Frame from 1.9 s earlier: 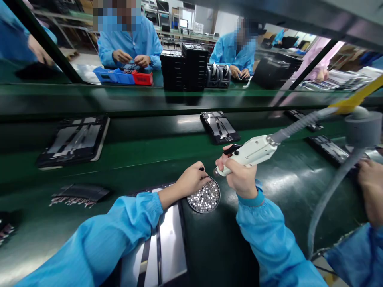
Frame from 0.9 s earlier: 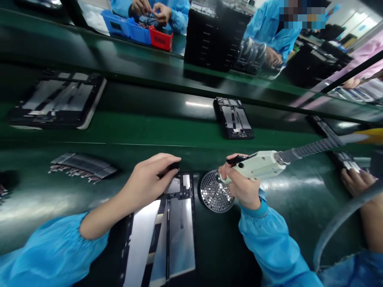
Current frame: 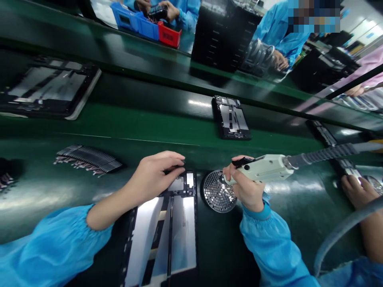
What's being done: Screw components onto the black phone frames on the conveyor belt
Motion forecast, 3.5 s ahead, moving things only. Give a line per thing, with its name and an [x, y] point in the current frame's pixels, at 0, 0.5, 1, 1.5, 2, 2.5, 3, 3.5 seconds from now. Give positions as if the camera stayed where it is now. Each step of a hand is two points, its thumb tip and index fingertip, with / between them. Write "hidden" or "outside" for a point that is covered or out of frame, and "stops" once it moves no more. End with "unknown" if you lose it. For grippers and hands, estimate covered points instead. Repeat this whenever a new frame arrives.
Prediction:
white electric screwdriver: [263, 169] [306, 179] [291, 169] [248, 198] [232, 196] [230, 197] [273, 189] [267, 176]
black phone frame: [163, 233] [163, 233] [163, 233] [162, 247] [159, 248] [158, 249] [161, 246] [167, 240]
left hand: [183, 167]/[185, 167] [192, 176]/[195, 177] [190, 200]/[195, 179] [196, 220]/[193, 196] [197, 219]/[194, 194] [198, 219]/[195, 193] [193, 219]/[194, 195] [190, 215]/[194, 195]
right hand: [232, 170]/[237, 162] [258, 173]/[265, 164] [262, 168]/[263, 149] [212, 188]/[213, 178] [203, 193]/[200, 180] [201, 193]/[200, 185] [243, 186]/[243, 171] [235, 174]/[237, 164]

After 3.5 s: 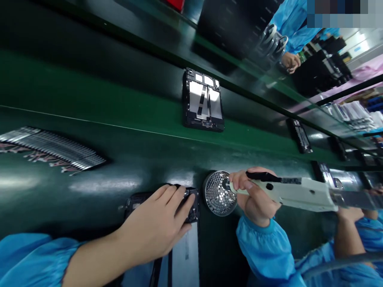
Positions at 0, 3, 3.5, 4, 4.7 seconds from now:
white electric screwdriver: [290, 192] [377, 247] [328, 221] [340, 208] [355, 190]
black phone frame: [165, 255] [165, 266] [115, 192] [34, 34] outside
black phone frame: [203, 100] [203, 100] [203, 100] [203, 100] [156, 242]
left hand: [188, 220]/[193, 197] outside/[167, 279] outside/[38, 219] [103, 106]/[108, 77] outside/[152, 263]
right hand: [247, 182]/[253, 172] [333, 218]/[343, 212] [321, 215]/[317, 194] unknown

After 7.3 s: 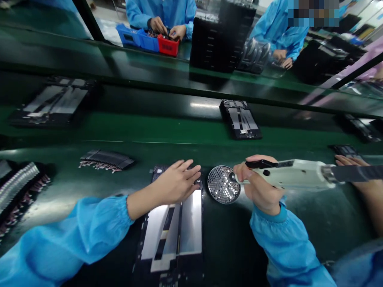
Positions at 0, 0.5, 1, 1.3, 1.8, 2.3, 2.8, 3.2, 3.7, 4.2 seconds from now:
white electric screwdriver: [290, 175] [252, 183] [231, 177] [228, 176] [253, 176] [261, 167] [255, 166] [252, 166] [236, 199] [224, 200]
black phone frame: [172, 225] [180, 237] [178, 235] [178, 235] [178, 234] [178, 234] [178, 234] [178, 235] [177, 241] [177, 242]
left hand: [199, 184]/[202, 176] [201, 208]/[200, 187] [204, 208]/[201, 186] [204, 208]/[201, 186] [203, 210]/[207, 189] [202, 208]/[206, 192] [204, 212]/[204, 191] [204, 211]/[200, 186] stops
right hand: [246, 170]/[251, 161] [216, 180]/[216, 168] [205, 176]/[203, 166] [203, 174]/[201, 170] [223, 173]/[223, 162] [231, 168]/[232, 159] [227, 169]/[228, 160] [227, 168]/[227, 160] [207, 195]/[206, 184] [202, 198]/[198, 189]

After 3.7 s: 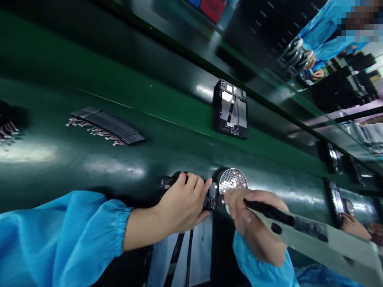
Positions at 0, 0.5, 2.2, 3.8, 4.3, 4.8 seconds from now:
white electric screwdriver: [308, 238] [286, 232] outside hidden [319, 183] [324, 198]
black phone frame: [183, 239] [180, 240] hidden [125, 40] stops
black phone frame: [232, 109] [232, 109] [232, 109] [183, 222] [175, 206] [175, 206]
right hand: [246, 210]/[256, 201] [234, 209]/[240, 202] [359, 225]/[379, 226] unknown

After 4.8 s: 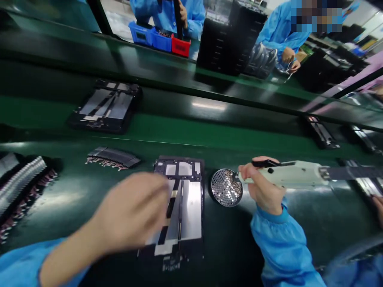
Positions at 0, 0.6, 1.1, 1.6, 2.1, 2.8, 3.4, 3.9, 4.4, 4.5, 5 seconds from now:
white electric screwdriver: [289, 175] [267, 174] [265, 173] [310, 194] [331, 202] [318, 194] [317, 188] [288, 194] [245, 184] [244, 185] [241, 184]
black phone frame: [177, 211] [177, 211] [177, 211] [177, 211] [177, 211] [177, 211] [177, 211] [183, 244] [181, 242] stops
left hand: [152, 185]/[153, 184] [136, 162]/[129, 159] [139, 161]/[135, 162] [164, 169]/[167, 169] [199, 165]/[201, 167] [198, 170]/[197, 170] [192, 178]/[201, 168] [198, 210]/[202, 193] [198, 207]/[203, 191] stops
right hand: [250, 168]/[259, 159] [237, 172]/[243, 166] [236, 172]/[242, 167] [259, 181]/[267, 171] [273, 186]/[283, 177] [267, 181]/[275, 171] [266, 180]/[275, 171] [241, 184]/[245, 172] [213, 180]/[213, 173] [212, 181]/[212, 173] [211, 181]/[210, 175]

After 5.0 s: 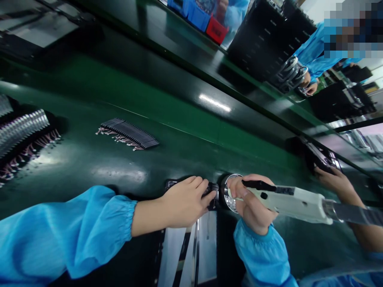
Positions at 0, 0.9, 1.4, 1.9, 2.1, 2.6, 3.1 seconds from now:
white electric screwdriver: [287, 202] [308, 207] [293, 195] [293, 195] [292, 196] [294, 225] [286, 223]
right hand: [241, 188]/[248, 182] [271, 193]/[278, 185] [256, 185]/[264, 179] [255, 184]/[262, 179] [258, 186]/[267, 176] [243, 204]/[250, 194] [236, 204]/[242, 195]

